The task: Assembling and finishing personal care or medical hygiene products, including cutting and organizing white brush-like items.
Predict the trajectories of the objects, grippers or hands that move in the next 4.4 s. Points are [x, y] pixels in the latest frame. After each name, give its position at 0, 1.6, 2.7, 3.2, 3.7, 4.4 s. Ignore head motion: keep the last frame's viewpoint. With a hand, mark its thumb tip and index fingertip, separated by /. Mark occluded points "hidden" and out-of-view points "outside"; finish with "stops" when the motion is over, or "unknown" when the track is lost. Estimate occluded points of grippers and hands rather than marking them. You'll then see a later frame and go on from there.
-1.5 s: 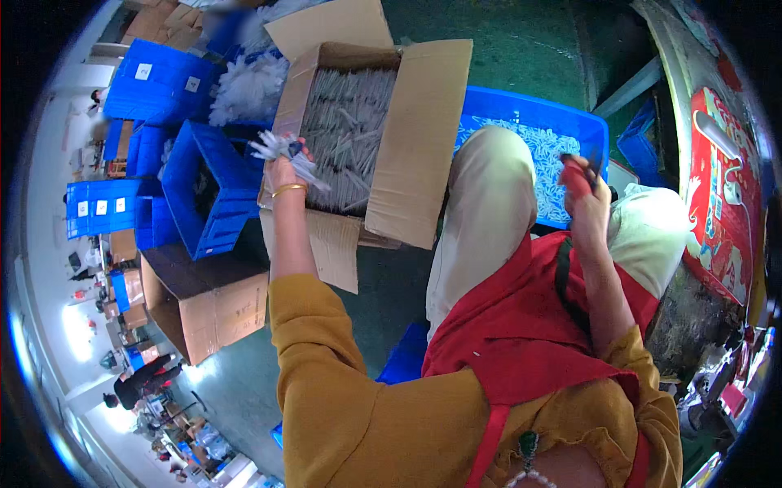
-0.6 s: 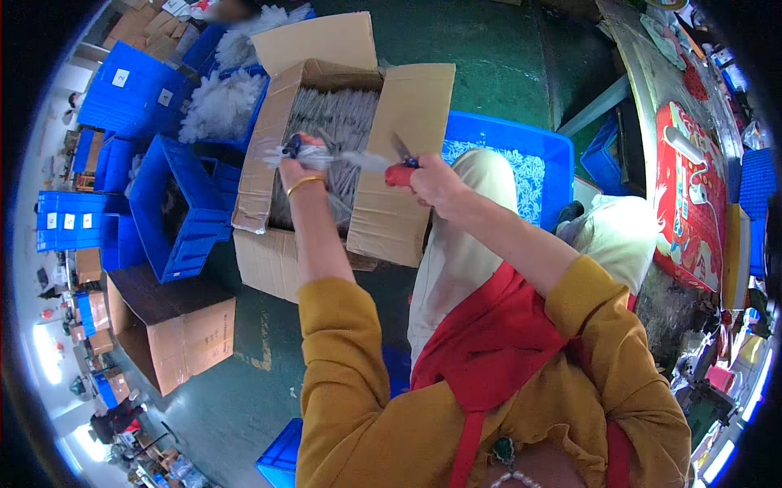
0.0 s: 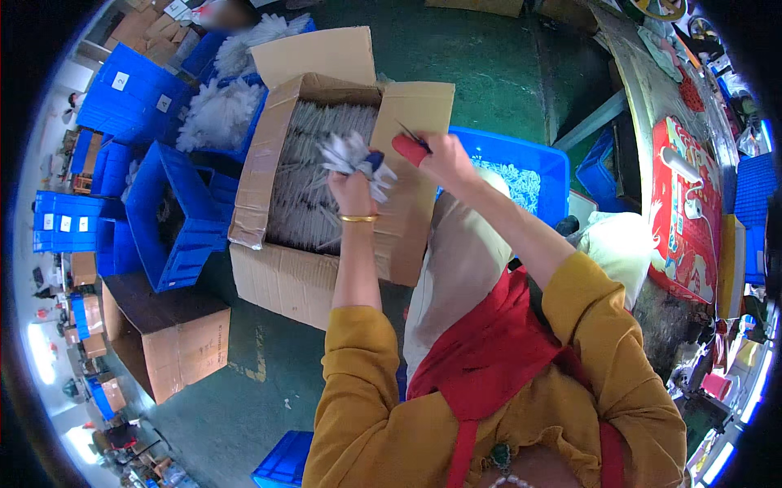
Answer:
bundle of white brush-like plastic strips: [357, 163] [351, 163] [356, 163] [534, 326] [517, 352] [522, 343]
small metal snips with dark blue handles: [418, 139] [350, 188] [389, 192] [534, 295] [524, 315] [533, 300]
left hand: [374, 160]/[360, 143] [372, 169]/[359, 154] [348, 146]/[356, 135] [540, 304]/[546, 307] [531, 321]/[538, 328] [538, 324]/[545, 333]
right hand: [397, 155]/[404, 146] [364, 182]/[347, 167] [413, 198]/[408, 187] [539, 296]/[539, 270] [520, 325]/[515, 307] [531, 322]/[525, 298]

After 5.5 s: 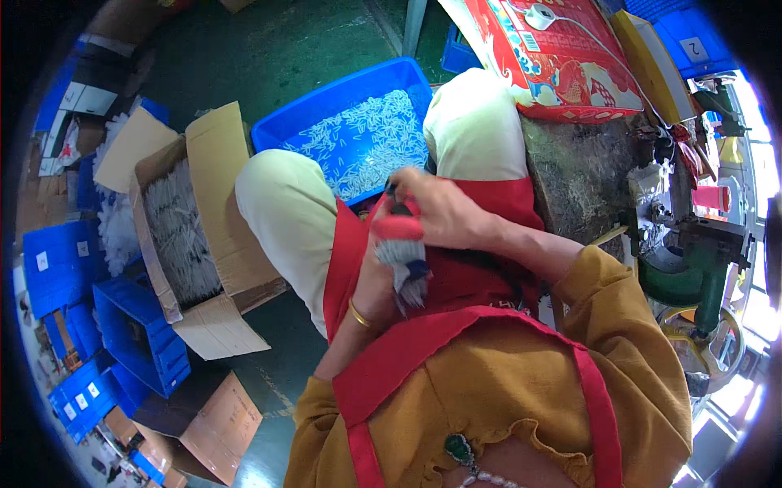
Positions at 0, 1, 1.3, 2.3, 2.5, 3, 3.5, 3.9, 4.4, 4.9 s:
bundle of white brush-like plastic strips: [403, 259] [408, 260] [323, 191] [271, 190] [324, 209] [346, 261] [335, 212] [303, 185] [308, 175] [304, 173]
small metal snips with dark blue handles: [396, 203] [370, 223] [371, 57] [347, 152] [310, 216] [338, 228] [318, 111] [345, 148] [359, 128] [344, 158]
left hand: [415, 257]/[405, 217] [410, 243]/[429, 238] [314, 188]/[344, 171] [256, 187]/[277, 174] [318, 227]/[336, 214] [374, 250]/[369, 236] [362, 207]/[361, 196] [316, 181]/[330, 179] [319, 171]/[332, 166] [321, 171]/[332, 164]
right hand: [392, 224]/[395, 190] [383, 231]/[381, 213] [339, 99]/[342, 96] [326, 169]/[326, 157] [320, 215]/[312, 179] [349, 222]/[337, 208] [324, 162]/[327, 122] [331, 160]/[332, 157] [335, 146]/[341, 152] [338, 165]/[339, 163]

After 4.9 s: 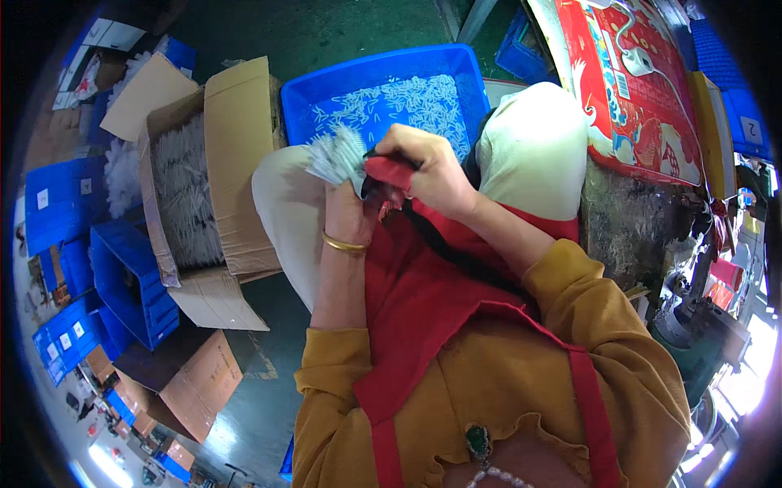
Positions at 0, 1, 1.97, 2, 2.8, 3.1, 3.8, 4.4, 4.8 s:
bundle of white brush-like plastic strips: [341, 161] [358, 156] [352, 147] [348, 147] [340, 146] [345, 144] [356, 145] stops
small metal snips with dark blue handles: [393, 157] [430, 132] [431, 112] [430, 112] [399, 183] [431, 118] [430, 131] [426, 116] [415, 125]
left hand: [362, 163]/[375, 157] [374, 166]/[394, 169] [365, 149]/[379, 145] [366, 150]/[380, 145] [367, 153]/[371, 144] [362, 157]/[386, 159] [375, 159]/[393, 159] [382, 160]/[395, 153] [378, 151]/[385, 140]
right hand: [384, 165]/[386, 163] [401, 152]/[406, 149] [401, 127]/[405, 130] [400, 128]/[403, 131] [393, 170]/[395, 164] [403, 149]/[396, 140] [403, 142]/[405, 147] [392, 135]/[391, 131] [397, 138]/[398, 134]

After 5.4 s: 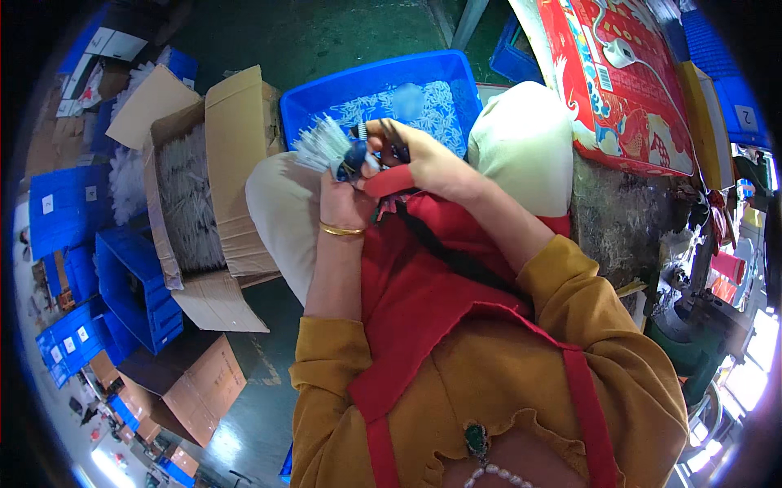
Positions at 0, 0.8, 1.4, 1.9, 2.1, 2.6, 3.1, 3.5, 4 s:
bundle of white brush-like plastic strips: [328, 146] [330, 144] [339, 144] [341, 151] [342, 155] [340, 148] stops
small metal snips with dark blue handles: [395, 142] [412, 122] [371, 183] [410, 132] [412, 133] [417, 117] [407, 115] [386, 167] [407, 127]
left hand: [342, 152]/[360, 144] [340, 152]/[362, 144] [357, 156]/[364, 159] [355, 161]/[377, 160] [357, 162]/[381, 162] [372, 154]/[385, 151] [358, 151]/[372, 145] [359, 155]/[352, 139] [361, 154]/[376, 145]
right hand: [375, 166]/[372, 146] [386, 137]/[380, 143] [371, 172]/[371, 159] [385, 158]/[386, 154] [378, 155]/[385, 161] [380, 133]/[386, 137] [380, 130]/[380, 128] [380, 167]/[374, 155] [380, 135]/[381, 132]

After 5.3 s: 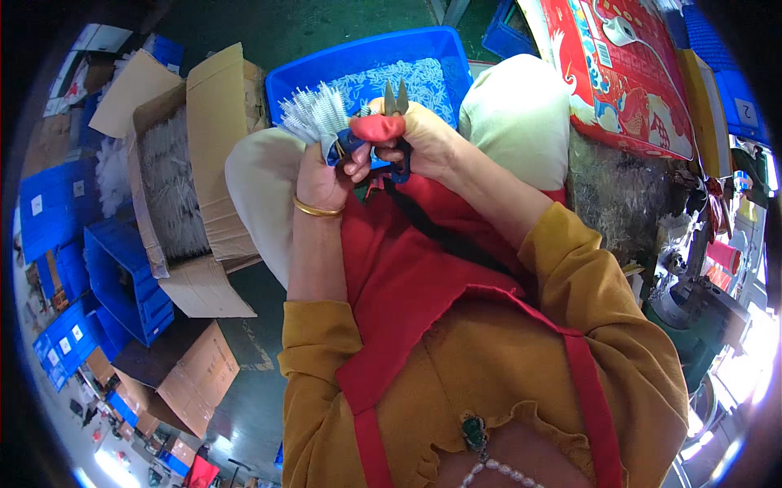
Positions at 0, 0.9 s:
small metal snips with dark blue handles: [396, 107] [373, 141]
right hand: [368, 121]/[365, 126] [365, 139]/[364, 125]

